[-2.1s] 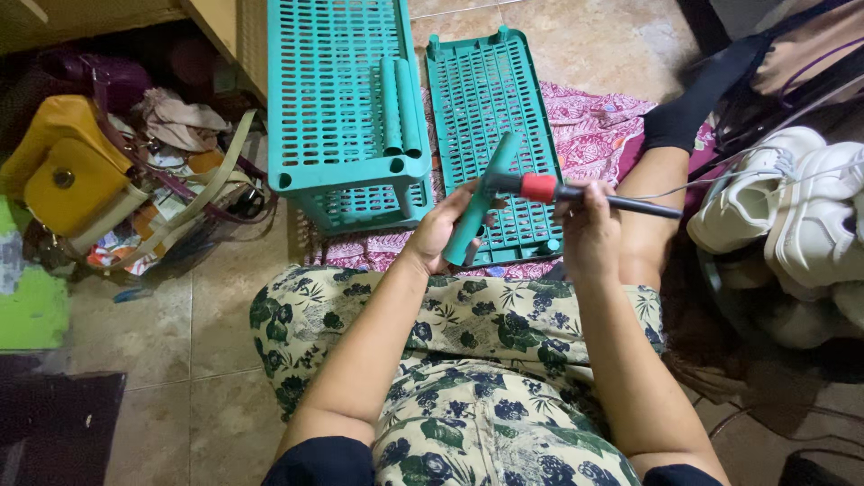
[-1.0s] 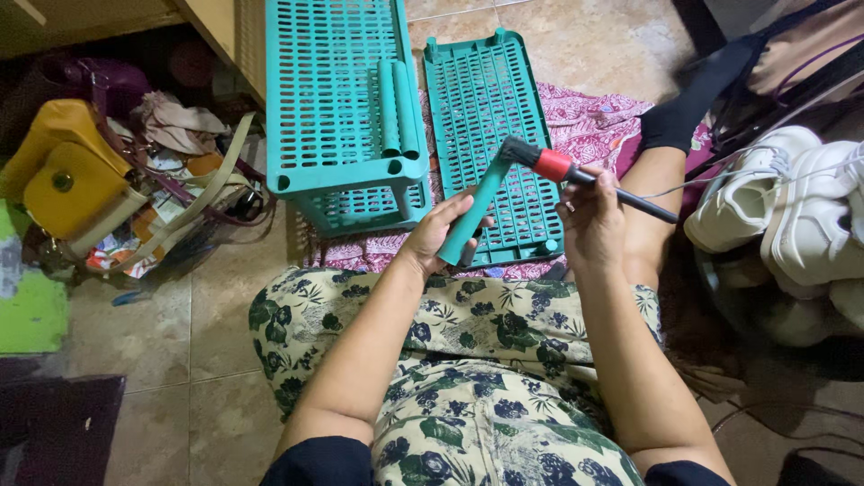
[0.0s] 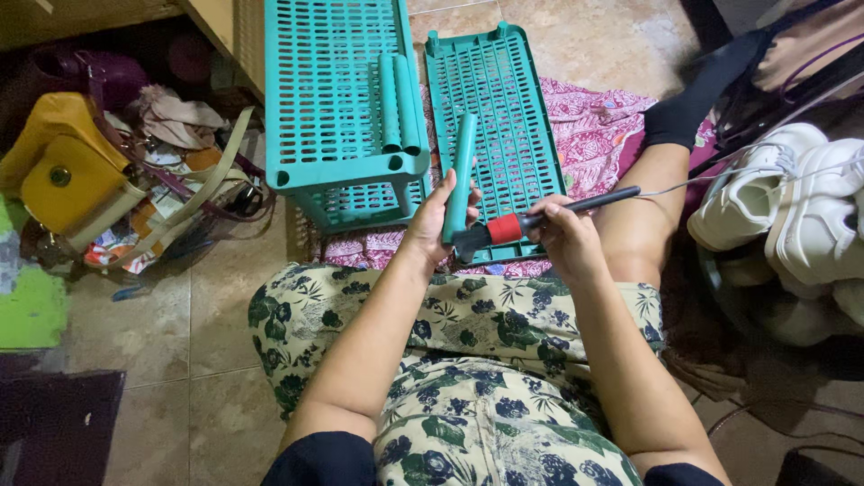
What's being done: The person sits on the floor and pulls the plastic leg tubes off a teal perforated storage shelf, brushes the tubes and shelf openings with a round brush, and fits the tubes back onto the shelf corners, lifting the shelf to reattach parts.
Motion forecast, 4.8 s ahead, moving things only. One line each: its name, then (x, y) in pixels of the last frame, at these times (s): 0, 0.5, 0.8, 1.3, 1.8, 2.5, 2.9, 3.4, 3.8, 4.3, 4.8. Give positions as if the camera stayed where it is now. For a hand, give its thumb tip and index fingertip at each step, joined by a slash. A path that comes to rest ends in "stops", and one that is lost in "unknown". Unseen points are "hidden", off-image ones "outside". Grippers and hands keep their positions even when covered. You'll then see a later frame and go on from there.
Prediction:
round black brush with red band: (545, 217) (544, 217) (546, 206) (547, 215) (552, 213) (554, 201) (545, 215) (599, 181) (593, 199) (598, 195) (500, 211)
teal plastic leg tube: (459, 180) (462, 180) (465, 178) (471, 170) (475, 171) (477, 179) (475, 176) (460, 174) (421, 164) (421, 162) (474, 173)
left hand: (447, 170)/(473, 163) (446, 170)/(473, 181) (450, 172)/(469, 168) (457, 173)/(470, 176) (457, 177)/(478, 182) (459, 180)/(481, 182) (456, 176)/(485, 175) (456, 171)/(463, 158) (403, 157)/(414, 142) (413, 158)/(414, 146) (475, 179)/(473, 165)
right hand: (550, 201)/(533, 206) (549, 205)/(532, 207) (555, 200)/(540, 200) (553, 201)/(539, 206) (558, 200)/(547, 204) (563, 193)/(550, 195) (550, 202)/(537, 208) (614, 180)/(596, 170) (603, 190)/(588, 190) (615, 185)/(599, 184) (505, 244)/(490, 223)

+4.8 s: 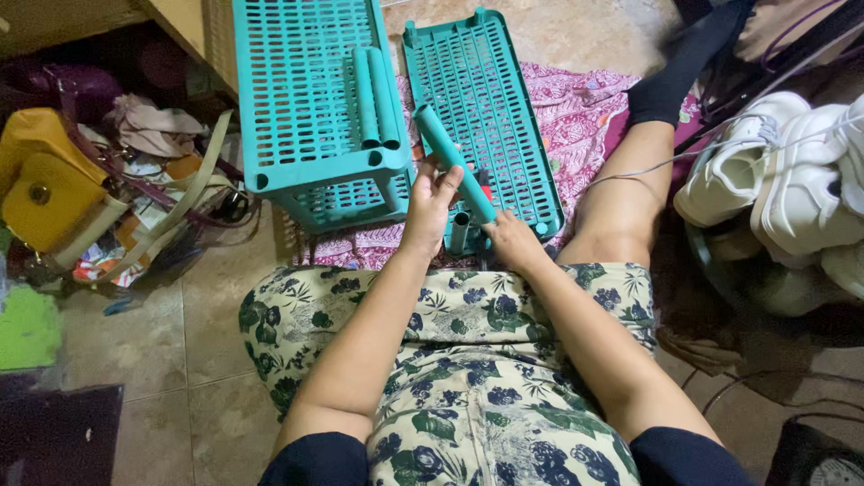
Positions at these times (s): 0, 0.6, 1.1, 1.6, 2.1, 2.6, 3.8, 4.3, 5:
round black brush with red band: (486, 200) (483, 207) (483, 207) (483, 207) (483, 207) (483, 207) (501, 172) (354, 147) (356, 153)
teal plastic leg tube: (455, 163) (581, 187) (610, 174) (613, 172) (618, 182) (625, 178) (496, 191) stops
teal perforated shelf tray: (479, 128) (479, 128) (479, 128) (479, 128) (479, 128) (479, 128) (497, 127) (498, 124) (498, 118)
left hand: (456, 170)/(453, 155) (551, 215)/(544, 185) (553, 220)/(559, 194) (555, 218)/(561, 194) (549, 230)/(554, 200) (552, 225)/(562, 204) (462, 231)/(451, 212) (462, 235)/(451, 220) (460, 208)/(451, 202)
right hand: (493, 234)/(477, 213) (566, 195)/(574, 171) (569, 199)/(582, 181) (567, 201)/(582, 183) (561, 207)/(571, 188) (558, 208)/(573, 199) (494, 195)/(490, 181) (374, 176)/(369, 145) (535, 144)/(538, 117)

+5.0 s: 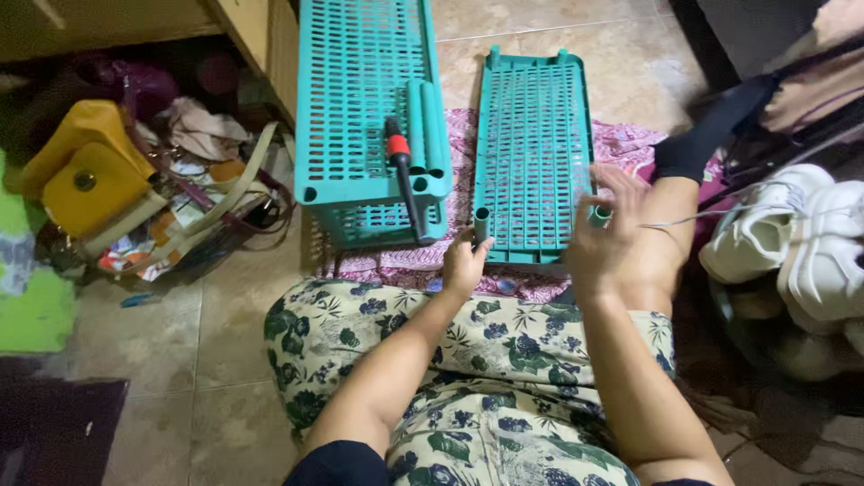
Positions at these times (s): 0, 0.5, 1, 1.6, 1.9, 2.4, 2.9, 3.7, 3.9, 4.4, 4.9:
teal plastic leg tube: (597, 217) (649, 209) (715, 235) (763, 175) (826, 143) (827, 109) (822, 68) (762, 64) (744, 45) (628, 30) (566, 42)
teal perforated shelf tray: (533, 158) (567, 153) (578, 132) (501, 96) (513, 81) (502, 96) (532, 148) (568, 184) (570, 169) (555, 155) (534, 164)
left hand: (491, 240)/(482, 233) (504, 221)/(493, 218) (498, 198)/(487, 180) (517, 177)/(502, 156) (536, 172)/(511, 149) (500, 165)/(500, 158) (524, 196)/(535, 204) (439, 215)/(465, 199) (470, 222)/(475, 192) (494, 244)/(487, 219) (463, 238)/(467, 232)
right hand: (585, 191)/(592, 167) (625, 206)/(605, 203) (644, 220)/(630, 210) (612, 217)/(596, 201) (574, 225)/(555, 209) (642, 212)/(630, 194) (587, 195)/(566, 188) (664, 188)/(640, 179) (651, 189)/(617, 181) (583, 217)/(578, 199) (567, 212)/(569, 187)

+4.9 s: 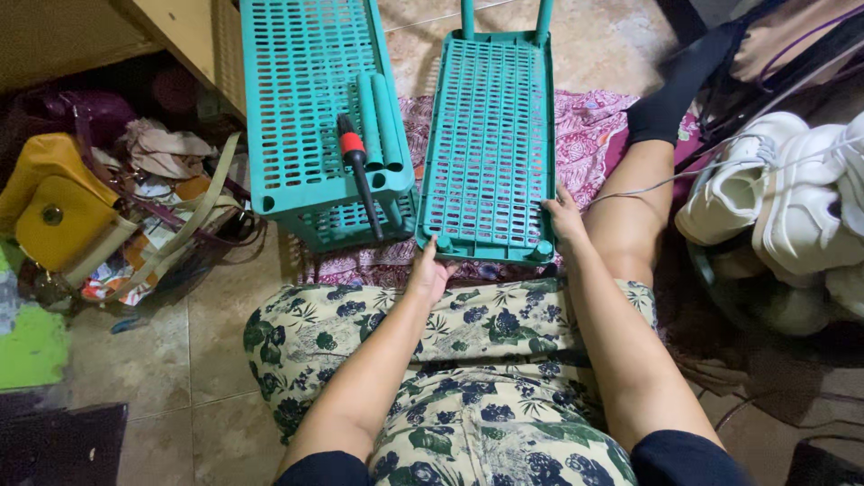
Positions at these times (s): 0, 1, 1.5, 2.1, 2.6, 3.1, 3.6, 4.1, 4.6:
round black brush with red band: (359, 174) (359, 174) (442, 139) (426, 169) (541, 172) (518, 237) (509, 250) (505, 245) (495, 241)
teal plastic leg tube: (467, 18) (368, 29) stops
teal plastic leg tube: (369, 120) (369, 120) (369, 120) (351, 112) (454, 150) (445, 190) stops
left hand: (434, 229)/(440, 222) (446, 237)/(418, 222) (408, 191)/(412, 191) (372, 145)/(351, 119) (442, 196)/(461, 179) (440, 214)/(456, 217) (431, 215)/(447, 219) (433, 212)/(446, 217) (432, 215)/(441, 212)
right hand: (534, 191)/(535, 164) (391, 225)/(355, 194) (448, 187)/(439, 169) (440, 211)/(434, 194) (557, 204)/(559, 191) (518, 235)/(510, 228) (515, 238)/(505, 233) (512, 237)/(504, 236) (501, 242)/(494, 237)

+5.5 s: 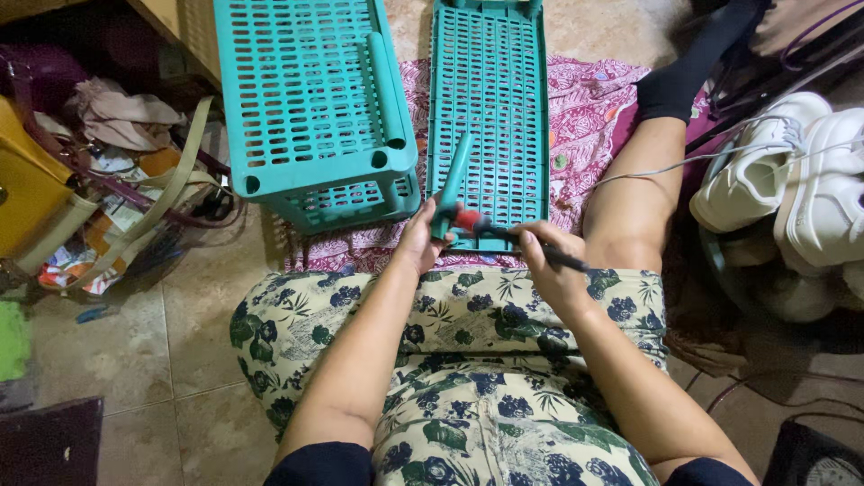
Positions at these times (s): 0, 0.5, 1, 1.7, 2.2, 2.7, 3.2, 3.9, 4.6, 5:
round black brush with red band: (516, 238) (512, 242) (510, 241) (513, 228) (521, 236) (510, 245) (524, 217) (527, 212) (529, 204) (535, 217)
right hand: (521, 231)/(511, 226) (519, 229)/(509, 227) (519, 233)/(507, 230) (522, 233)/(513, 225) (528, 226)/(516, 225) (517, 231)/(508, 230) (532, 223)/(526, 216) (537, 211)/(528, 202) (535, 215)/(530, 204) (544, 211)/(532, 203)

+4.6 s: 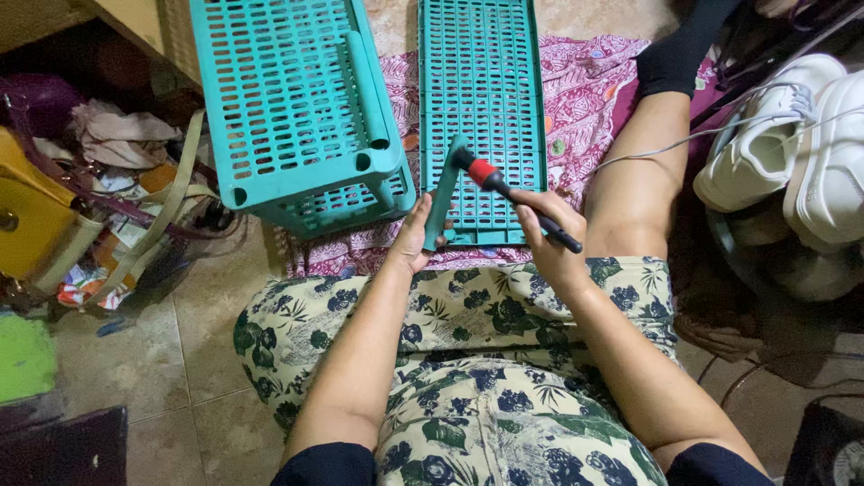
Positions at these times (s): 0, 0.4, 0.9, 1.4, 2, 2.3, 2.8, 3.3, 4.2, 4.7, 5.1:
round black brush with red band: (516, 197) (523, 210) (518, 205) (520, 192) (521, 204) (522, 208) (581, 192) (581, 196) (519, 252) (566, 223) (551, 216)
teal plastic leg tube: (444, 193) (443, 190) (442, 190) (443, 193) (439, 193) (440, 194) (448, 192) (452, 195) (439, 179) (440, 172) (447, 159)
left hand: (428, 197)/(440, 193) (426, 196)/(440, 187) (428, 197)/(441, 188) (424, 195)/(441, 187) (428, 197)/(446, 190) (428, 196)/(443, 190) (450, 203)/(438, 187) (450, 205)/(442, 187) (421, 165)/(435, 170) (427, 165)/(444, 165) (438, 162)/(452, 168)
right hand: (523, 209)/(517, 198) (532, 203)/(520, 196) (528, 206)/(517, 196) (529, 207)/(517, 194) (532, 205)/(518, 202) (538, 204)/(520, 203) (591, 188)/(580, 183) (584, 182)/(573, 185) (513, 251)/(516, 241) (569, 217)/(558, 216) (568, 202)/(554, 208)

